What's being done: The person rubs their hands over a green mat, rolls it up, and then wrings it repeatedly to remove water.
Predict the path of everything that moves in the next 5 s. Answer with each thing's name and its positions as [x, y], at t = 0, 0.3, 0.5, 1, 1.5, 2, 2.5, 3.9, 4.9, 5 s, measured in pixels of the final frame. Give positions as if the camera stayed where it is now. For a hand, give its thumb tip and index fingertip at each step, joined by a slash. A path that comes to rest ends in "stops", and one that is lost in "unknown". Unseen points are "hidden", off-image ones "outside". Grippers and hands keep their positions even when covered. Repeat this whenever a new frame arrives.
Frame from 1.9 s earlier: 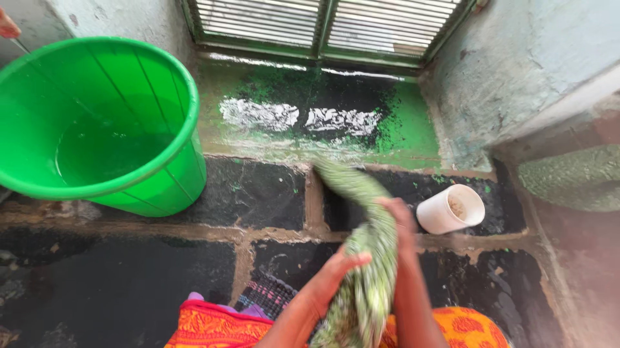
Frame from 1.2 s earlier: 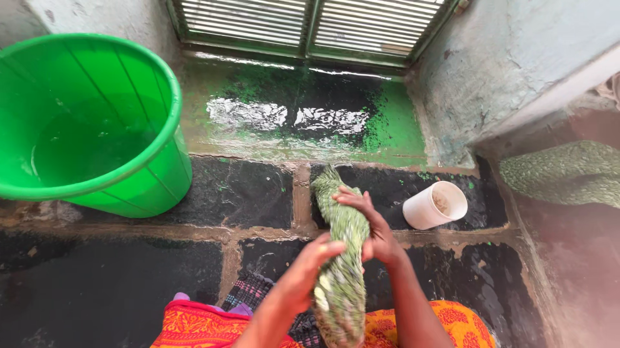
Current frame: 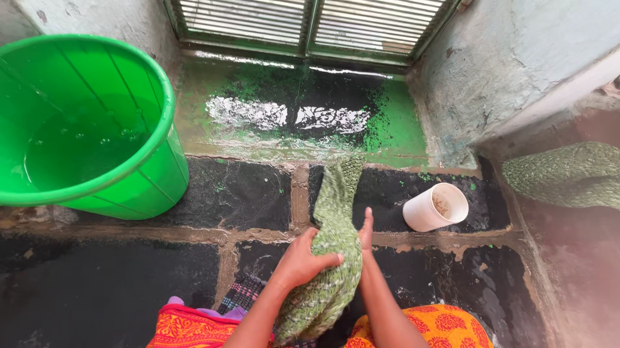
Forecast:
green woven mat: [332, 249] [351, 250] [377, 244] [349, 252] [336, 256] [367, 206] [378, 243] [352, 238] [338, 245] [333, 245]
left hand: [338, 257]/[318, 229] [334, 248]/[344, 224] [334, 261]/[356, 233] [343, 263]/[346, 232] [330, 241]/[343, 242] [334, 249]/[366, 261] [337, 260]/[354, 237] [333, 275]/[343, 233] [337, 258]/[336, 238] [338, 258]/[337, 241]
right hand: [365, 208]/[334, 212] [382, 208]/[370, 202] [407, 216]/[432, 196] [366, 217]/[358, 215] [338, 211]/[323, 202] [369, 193]/[351, 180] [414, 204]/[428, 190] [386, 203]/[404, 183] [339, 208]/[344, 188] [340, 217]/[337, 203]

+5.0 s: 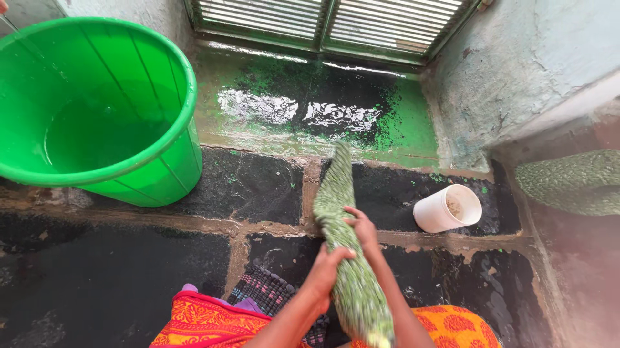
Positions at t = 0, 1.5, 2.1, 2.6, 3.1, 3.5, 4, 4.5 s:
green woven mat: [345, 242] [338, 234] [399, 248] [357, 253] [354, 234] [382, 238] [355, 248] [342, 249]
left hand: [354, 255]/[351, 238] [332, 238]/[349, 243] [368, 268]/[381, 251] [371, 268]/[357, 242] [353, 244]/[355, 236] [354, 265]/[367, 233] [357, 248]/[358, 233] [334, 233]/[351, 242]
right hand: [351, 214]/[349, 200] [355, 204]/[358, 200] [438, 205]/[402, 177] [359, 206]/[348, 205] [359, 196]/[376, 178] [410, 193]/[444, 171] [365, 201]/[378, 186] [335, 199]/[342, 185]

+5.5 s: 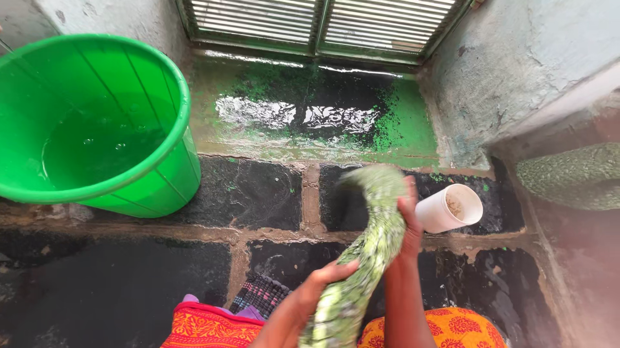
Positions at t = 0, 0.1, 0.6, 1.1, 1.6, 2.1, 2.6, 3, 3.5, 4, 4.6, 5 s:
green woven mat: [370, 249] [374, 247] [353, 257] [338, 254] [352, 229] [369, 241] [355, 256] [340, 241] [349, 257] [348, 247] [342, 252] [374, 243]
left hand: [350, 265]/[369, 262] [345, 265]/[366, 266] [353, 254]/[360, 259] [329, 237]/[354, 250] [341, 256]/[339, 224] [337, 272]/[356, 227] [344, 262]/[352, 238] [335, 244]/[343, 238] [333, 257]/[368, 256] [350, 251]/[352, 244] [354, 258]/[343, 245] [358, 287]/[364, 238]
right hand: [397, 203]/[399, 183] [401, 206]/[421, 176] [366, 211]/[368, 195] [338, 214]/[337, 202] [367, 195]/[388, 170] [411, 196]/[431, 175] [373, 207]/[372, 198] [346, 194]/[355, 177] [378, 204]/[344, 206] [350, 202]/[360, 188] [336, 208]/[349, 185] [399, 199]/[430, 180]

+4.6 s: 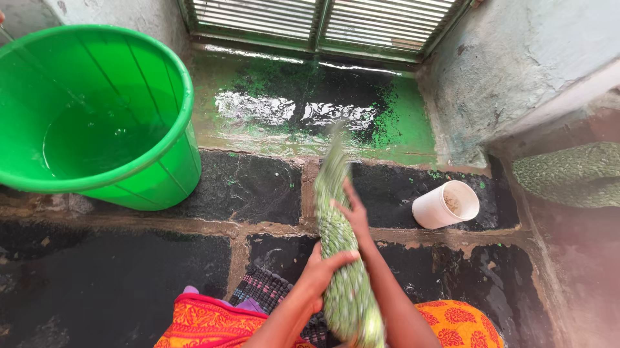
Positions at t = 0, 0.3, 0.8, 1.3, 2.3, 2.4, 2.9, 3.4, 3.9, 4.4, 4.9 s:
green woven mat: [342, 246] [375, 238] [356, 251] [344, 253] [354, 251] [362, 252] [349, 228] [378, 233] [368, 252] [342, 250] [341, 238]
left hand: [355, 252]/[343, 239] [359, 282]/[365, 232] [361, 262]/[359, 245] [351, 252]/[348, 244] [355, 253]/[375, 266] [363, 259]/[386, 273] [352, 246]/[358, 238] [345, 284]/[363, 228] [350, 279]/[364, 228] [347, 258]/[349, 239] [344, 245]/[354, 248]
right hand: [336, 202]/[349, 179] [400, 193]/[432, 175] [362, 201]/[373, 185] [337, 207]/[345, 190] [364, 200]/[343, 204] [381, 196]/[361, 196] [355, 196]/[366, 184] [414, 192]/[440, 174] [407, 189]/[404, 180] [353, 204]/[349, 204] [341, 201]/[355, 183]

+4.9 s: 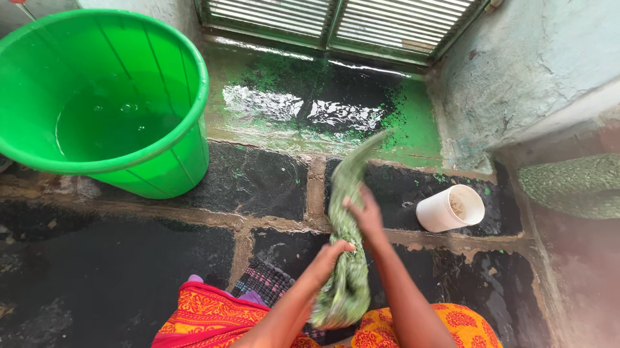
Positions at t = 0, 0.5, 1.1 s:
green woven mat: [347, 237] [377, 167] [347, 213]
left hand: [350, 244]/[360, 247] [322, 212]/[325, 207] [331, 213]/[332, 217]
right hand: [347, 201]/[362, 183] [382, 173]/[419, 136] [365, 226]/[359, 214]

